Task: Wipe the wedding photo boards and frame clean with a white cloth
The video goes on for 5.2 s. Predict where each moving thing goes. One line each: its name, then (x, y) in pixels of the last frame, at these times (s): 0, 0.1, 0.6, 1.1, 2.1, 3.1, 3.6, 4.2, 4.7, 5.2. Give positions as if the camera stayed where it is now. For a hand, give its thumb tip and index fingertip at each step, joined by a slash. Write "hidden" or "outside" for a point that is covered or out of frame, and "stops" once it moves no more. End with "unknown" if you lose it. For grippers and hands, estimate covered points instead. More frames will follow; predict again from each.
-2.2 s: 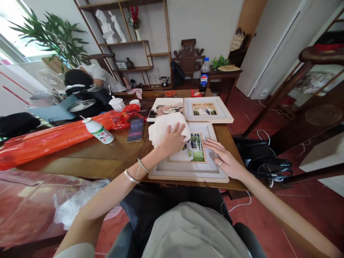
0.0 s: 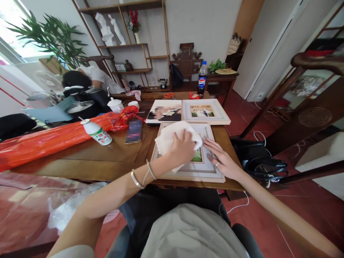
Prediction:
white cloth: (177, 142) (182, 130) (172, 127) (152, 164) (161, 149) (165, 139) (174, 154) (178, 126) (192, 175) (192, 163)
left hand: (194, 150)/(194, 144) (193, 142)/(197, 137) (176, 137)/(181, 140) (157, 182)/(163, 183) (174, 164)/(172, 165) (176, 154)/(176, 152) (187, 174)/(188, 169) (187, 141)/(187, 139) (210, 200)/(208, 191) (212, 183)/(209, 173)

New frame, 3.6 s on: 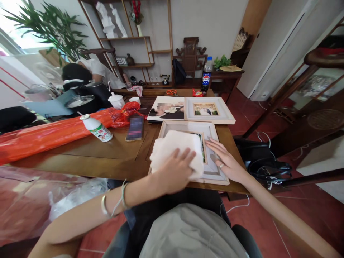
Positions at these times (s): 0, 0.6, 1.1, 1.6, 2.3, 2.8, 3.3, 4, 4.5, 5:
white cloth: (176, 153) (180, 125) (195, 177) (194, 163) (185, 146) (192, 126) (154, 128) (165, 149) (161, 127) (169, 159)
left hand: (189, 175)/(190, 169) (189, 141)/(189, 138) (213, 204)/(210, 194) (216, 186)/(212, 175) (204, 157)/(202, 148) (195, 137)/(201, 137) (164, 136)/(170, 136) (175, 168)/(179, 165) (177, 138)/(175, 136) (187, 179)/(184, 176)

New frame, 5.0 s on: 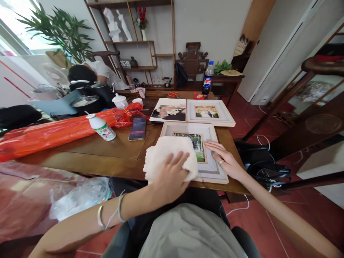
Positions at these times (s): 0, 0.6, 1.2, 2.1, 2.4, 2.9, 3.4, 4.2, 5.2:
white cloth: (170, 158) (167, 139) (165, 132) (170, 135) (177, 135) (179, 148) (195, 131) (198, 173) (168, 147)
left hand: (188, 178)/(185, 175) (178, 155)/(180, 151) (180, 143)/(175, 141) (182, 148)/(182, 145) (190, 149)/(191, 146) (194, 165)/(194, 159) (197, 143)/(204, 142) (217, 200)/(212, 188) (178, 167)/(180, 165)

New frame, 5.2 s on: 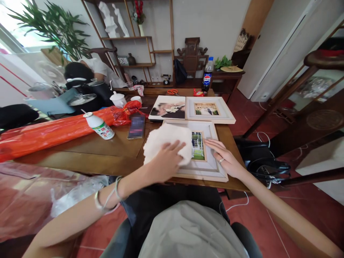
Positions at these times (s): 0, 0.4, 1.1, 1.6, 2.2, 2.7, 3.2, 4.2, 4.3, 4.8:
white cloth: (168, 145) (167, 141) (174, 169) (176, 125) (186, 154) (195, 130) (174, 137) (158, 118) (161, 126) (161, 143)
left hand: (177, 165)/(180, 163) (177, 157)/(177, 157) (190, 196)/(189, 188) (188, 139)/(189, 137) (205, 172)/(202, 166) (200, 143)/(204, 141) (188, 150)/(189, 148) (166, 130)/(170, 133) (165, 134)/(169, 136) (175, 156)/(175, 153)

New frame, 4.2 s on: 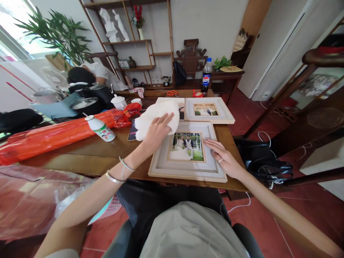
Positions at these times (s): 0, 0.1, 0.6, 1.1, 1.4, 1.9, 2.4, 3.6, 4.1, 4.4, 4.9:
white cloth: (157, 120) (161, 127) (161, 144) (162, 136) (165, 131) (166, 156) (171, 129) (182, 165) (177, 132) (184, 145) (192, 161)
left hand: (166, 131)/(169, 134) (164, 136)/(169, 137) (174, 157)/(175, 154) (171, 149)/(170, 147) (175, 143)/(175, 141) (179, 175)/(179, 171) (182, 143)/(182, 142) (198, 183)/(195, 179) (190, 144)/(189, 143) (196, 155)/(196, 151) (213, 178)/(209, 169)

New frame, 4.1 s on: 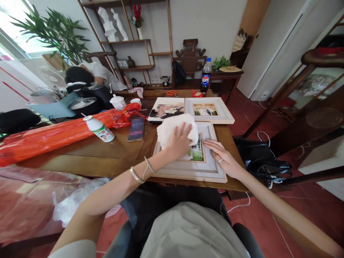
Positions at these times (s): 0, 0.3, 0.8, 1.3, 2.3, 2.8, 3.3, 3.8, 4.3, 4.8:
white cloth: (177, 132) (184, 145) (192, 162) (197, 129) (191, 163) (182, 128) (167, 128) (165, 148) (168, 132) (170, 149)
left hand: (190, 145)/(189, 144) (196, 155)/(196, 152) (213, 178)/(209, 170) (198, 139)/(204, 140) (209, 184)/(207, 181) (194, 143)/(194, 140) (172, 140)/(178, 140) (172, 166)/(175, 164) (169, 148)/(173, 146) (175, 166)/(178, 161)

